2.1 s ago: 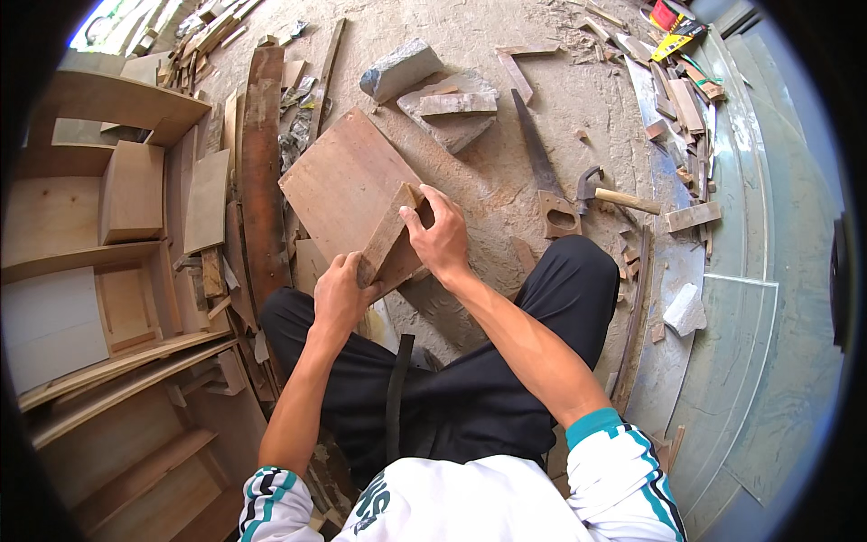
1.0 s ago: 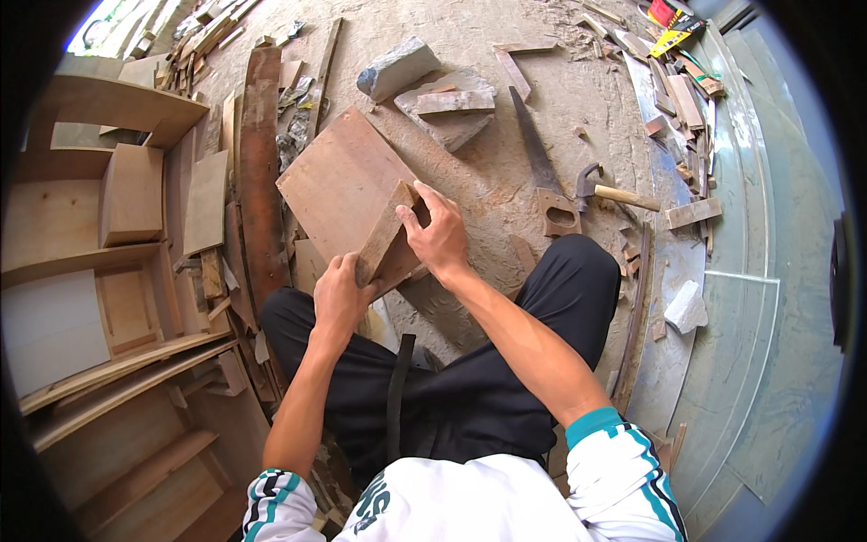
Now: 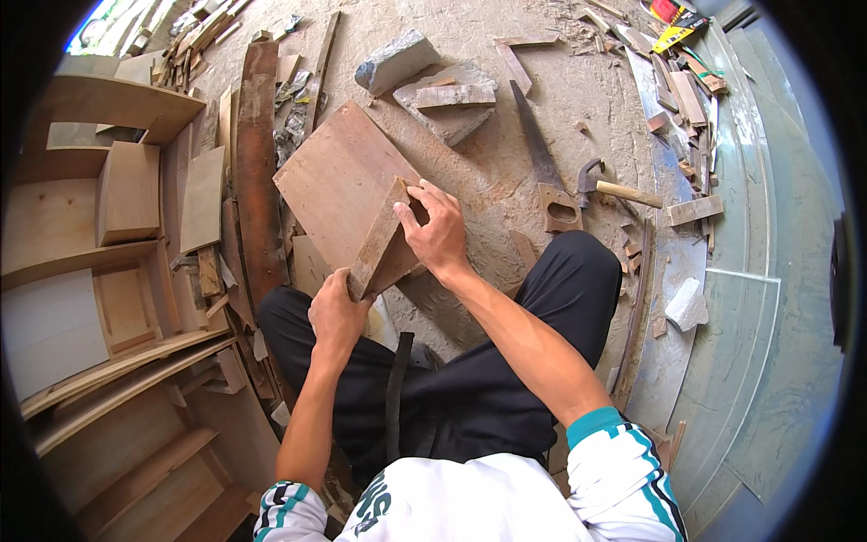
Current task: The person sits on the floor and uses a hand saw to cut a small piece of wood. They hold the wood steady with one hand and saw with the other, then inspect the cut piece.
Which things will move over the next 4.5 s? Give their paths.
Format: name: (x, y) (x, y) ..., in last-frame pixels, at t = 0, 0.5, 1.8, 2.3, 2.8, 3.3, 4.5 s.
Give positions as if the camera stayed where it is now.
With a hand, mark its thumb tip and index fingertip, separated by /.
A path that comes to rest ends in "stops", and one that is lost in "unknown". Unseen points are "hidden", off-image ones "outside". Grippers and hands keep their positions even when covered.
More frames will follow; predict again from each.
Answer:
narrow wooden strip: (378, 237) (379, 238) (406, 195) (406, 200) (406, 203) (406, 205) (394, 219)
left hand: (371, 298)/(348, 272) (371, 298)/(350, 274) (388, 180)/(391, 191) (387, 181)/(389, 199) (387, 184)/(389, 202) (385, 185)/(388, 201) (390, 175)/(386, 174)
right hand: (399, 206)/(413, 189) (401, 207)/(415, 189) (410, 201)/(420, 184) (417, 179)/(414, 177) (405, 168)/(411, 169) (424, 171)/(431, 176) (581, 290)/(581, 290)

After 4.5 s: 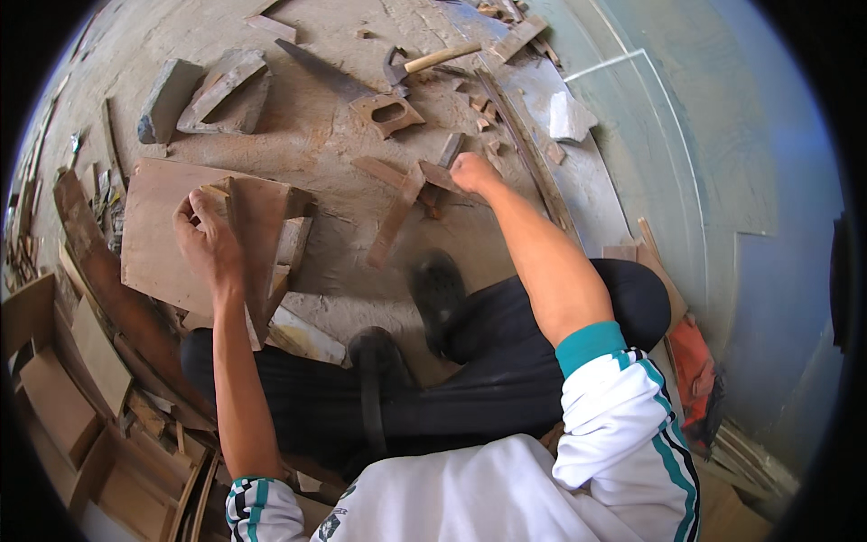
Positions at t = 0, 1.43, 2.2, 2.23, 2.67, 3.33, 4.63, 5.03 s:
narrow wooden strip: (230, 230) (224, 253) (227, 199) (228, 201) (236, 196) (230, 204) (224, 200) (221, 197)
left hand: (197, 192)/(199, 197) (186, 194)/(186, 215) (192, 200)/(202, 208) (192, 201)/(202, 208) (208, 199)/(218, 198) (207, 202)/(212, 207) (214, 202)/(216, 201) (213, 200)/(216, 200)
right hand: (457, 170)/(457, 171) (490, 140)/(497, 140) (449, 217)/(446, 211) (448, 218)/(446, 210) (373, 136)/(378, 135) (276, 148)/(287, 146) (230, 192)/(239, 193) (222, 183)/(232, 186)

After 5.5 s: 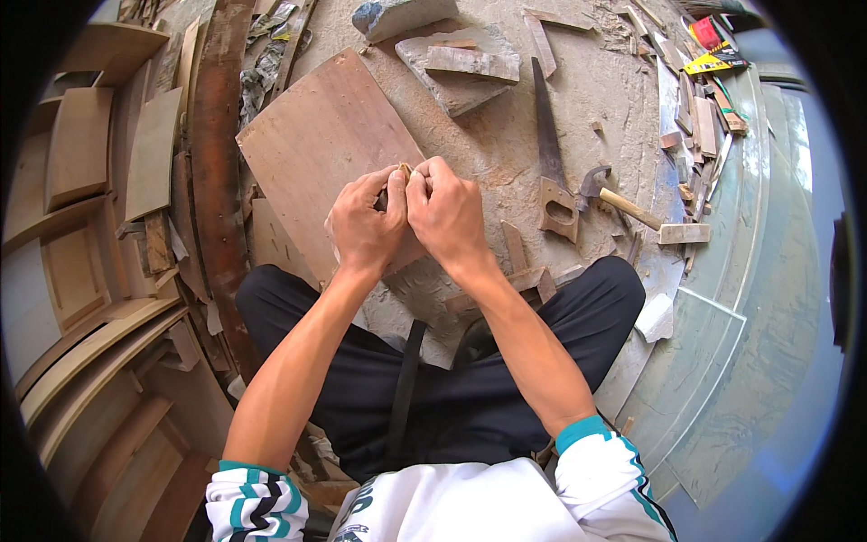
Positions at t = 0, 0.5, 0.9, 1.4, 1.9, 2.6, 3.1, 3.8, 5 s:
right hand: (414, 170)/(419, 179) (415, 169)/(418, 177) (420, 180)/(425, 188) (432, 211)/(435, 217) (412, 168)/(420, 176) (422, 167)/(429, 176) (431, 230)/(434, 234) (426, 218)/(431, 223) (435, 203)/(438, 210)

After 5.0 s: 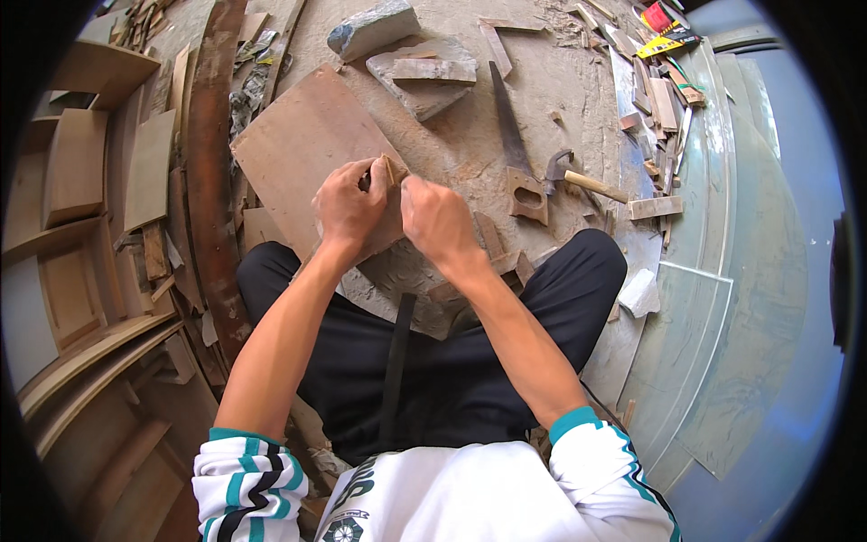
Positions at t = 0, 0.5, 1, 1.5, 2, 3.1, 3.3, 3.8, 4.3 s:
narrow wooden strip: (393, 172) (391, 170) (399, 167) (367, 191) (361, 185) (338, 213) stops
flat brown wooden slat: (499, 266) (499, 266) (499, 266) (499, 266) (499, 266) (515, 249) (510, 258) (475, 276) (475, 276)
left hand: (382, 161)/(375, 160) (380, 160)/(376, 160) (384, 159)/(378, 158) (378, 148)/(373, 151) (369, 220)/(339, 178) (531, 238)/(504, 213) (525, 247)/(500, 223) (461, 239)/(450, 212) (461, 255)/(450, 233)
right hand: (407, 186)/(410, 193) (409, 213)/(414, 219) (407, 211)/(411, 214) (452, 223)/(453, 221) (459, 209)/(456, 205) (586, 222)/(584, 224) (589, 243)/(582, 239) (581, 222)/(579, 221) (553, 209)/(550, 200)

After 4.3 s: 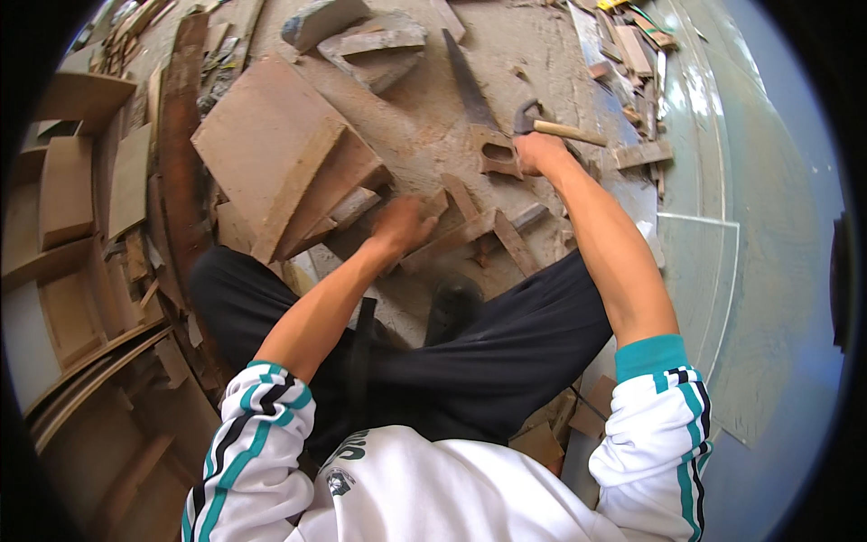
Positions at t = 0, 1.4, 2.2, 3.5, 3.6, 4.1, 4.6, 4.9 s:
narrow wooden strip: (295, 190) (350, 142) (366, 127) (359, 134) (362, 133) (366, 132) (374, 126) (374, 127)
hand saw with wooden handle: (481, 115) (497, 119) (391, 118) (385, 132) (380, 118) (380, 120) (385, 135) (381, 133)
short brown wooden block: (423, 217) (416, 240) stops
left hand: (433, 221)/(421, 201) (365, 115)/(344, 112) (354, 100)/(348, 102) (347, 103)/(346, 113) (347, 103)/(346, 113) (349, 102)/(347, 112) stops
right hand: (529, 164)/(526, 157) (505, 173)/(503, 189) (427, 203)/(444, 234) (433, 217)/(431, 260) (425, 197)/(427, 238) (429, 199)/(430, 244) (437, 212)/(434, 264) (424, 205)/(427, 263)

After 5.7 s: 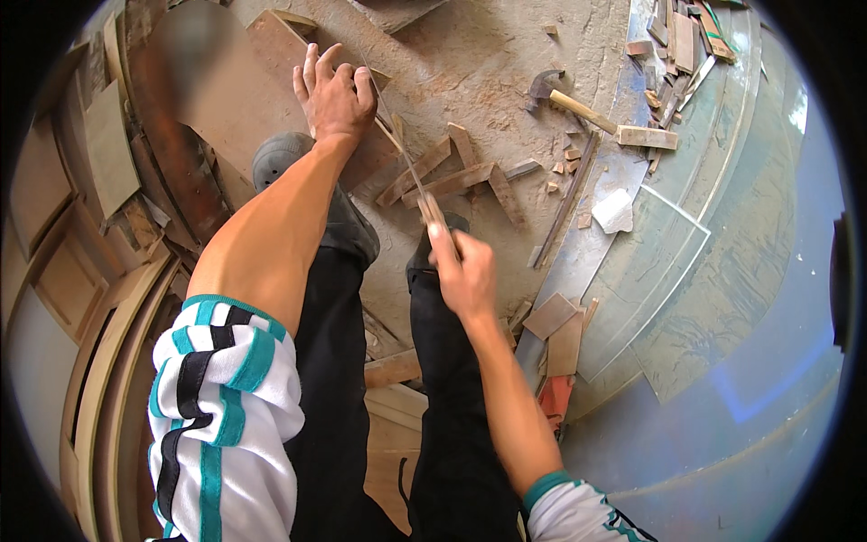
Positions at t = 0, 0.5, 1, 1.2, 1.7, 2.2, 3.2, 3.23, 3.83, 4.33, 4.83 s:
hand saw with wooden handle: (413, 173) (404, 142) (419, 162) (422, 185) (416, 162) (425, 168) (452, 169) (451, 168) (445, 195) (431, 212) (424, 183)
left hand: (364, 69)/(355, 71) (359, 69)/(354, 64) (348, 65)/(330, 47) (341, 65)/(320, 49) (350, 62)/(320, 49) (369, 68)/(358, 65) (367, 71)/(358, 71) (367, 70)/(359, 71) (359, 63)/(357, 69) (361, 71)/(354, 71) (358, 72)/(353, 72)
right hand: (435, 220)/(437, 255) (426, 197)/(431, 236) (447, 228)/(447, 269) (448, 253)/(448, 292) (444, 261)/(446, 265) (459, 257)/(458, 275) (477, 269)/(476, 294) (476, 269)/(476, 294) (474, 289)/(477, 304) (465, 299)/(468, 318) (459, 262)/(466, 287)

